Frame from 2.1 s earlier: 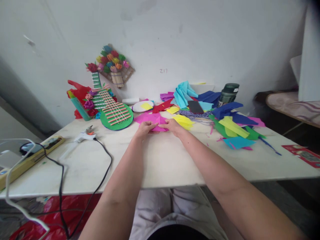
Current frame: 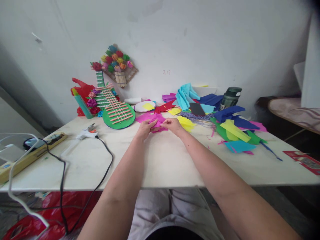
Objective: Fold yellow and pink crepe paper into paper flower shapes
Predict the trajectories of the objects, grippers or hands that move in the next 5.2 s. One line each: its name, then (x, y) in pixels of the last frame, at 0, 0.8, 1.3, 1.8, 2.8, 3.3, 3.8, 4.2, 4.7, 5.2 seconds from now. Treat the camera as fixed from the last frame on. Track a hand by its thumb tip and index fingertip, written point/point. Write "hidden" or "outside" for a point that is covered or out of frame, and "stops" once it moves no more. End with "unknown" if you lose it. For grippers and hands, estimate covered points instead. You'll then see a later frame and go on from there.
right hand: (160, 125)/(163, 126) (161, 125)/(163, 127) (162, 124)/(165, 119) (161, 125)/(165, 126) (162, 126)/(163, 125) (162, 124)/(164, 123) (161, 128)/(162, 127) (161, 126)/(163, 128) (161, 126)/(164, 127) (161, 127)/(166, 126)

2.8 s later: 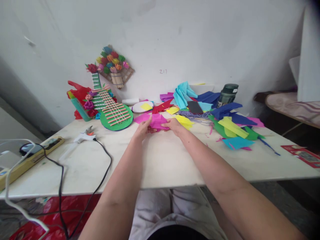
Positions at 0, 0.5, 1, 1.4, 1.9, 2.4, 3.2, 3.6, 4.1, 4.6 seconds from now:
left hand: (154, 118)/(156, 123) (158, 124)/(156, 128) (159, 125)/(154, 128) (157, 122)/(152, 126) (157, 123)/(152, 127) (157, 120)/(157, 126) (156, 122)/(156, 126) (156, 122)/(155, 127) (159, 126)/(154, 127) (159, 126)/(155, 128)

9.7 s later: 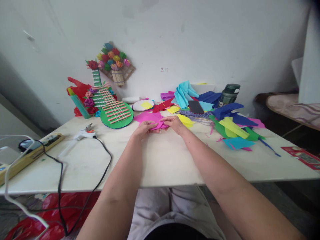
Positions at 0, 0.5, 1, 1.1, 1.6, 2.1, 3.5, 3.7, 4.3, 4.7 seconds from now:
right hand: (163, 123)/(159, 121) (161, 120)/(163, 124) (160, 123)/(163, 126) (160, 124)/(161, 126) (160, 124)/(162, 126) (159, 124)/(162, 126) (158, 126)/(161, 127) (158, 125)/(162, 127) (160, 124)/(162, 126) (160, 124)/(161, 124)

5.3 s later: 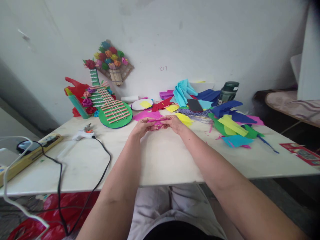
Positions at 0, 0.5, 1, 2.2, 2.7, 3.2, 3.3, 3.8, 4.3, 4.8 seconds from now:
left hand: (156, 124)/(157, 121) (154, 123)/(155, 121) (152, 123)/(155, 120) (149, 122)/(151, 119) (155, 121)/(152, 126) (157, 119)/(157, 124) (157, 120)/(156, 124) (155, 121)/(155, 124) (156, 121)/(155, 124) (159, 123)/(157, 127)
right hand: (160, 122)/(159, 120) (161, 122)/(161, 120) (163, 122)/(161, 120) (160, 122)/(160, 119) (159, 123)/(158, 120) (157, 121)/(157, 117) (158, 119)/(158, 118) (160, 119)/(162, 124) (160, 121)/(164, 125) (157, 125)/(161, 128)

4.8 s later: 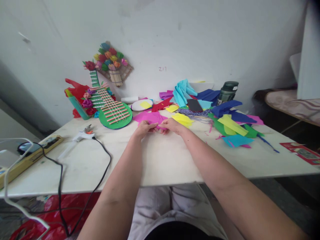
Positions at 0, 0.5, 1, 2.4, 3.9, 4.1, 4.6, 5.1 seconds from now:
left hand: (159, 124)/(157, 127) (155, 119)/(154, 125) (157, 121)/(155, 124) (149, 115)/(150, 117) (155, 116)/(152, 120) (158, 120)/(155, 123) (164, 124)/(161, 129) (165, 125)/(162, 129)
right hand: (157, 126)/(161, 129) (157, 124)/(160, 127) (155, 125)/(160, 127) (153, 125)/(155, 129) (155, 120)/(156, 125) (160, 116)/(159, 120) (159, 118)/(163, 121) (162, 115)/(163, 119)

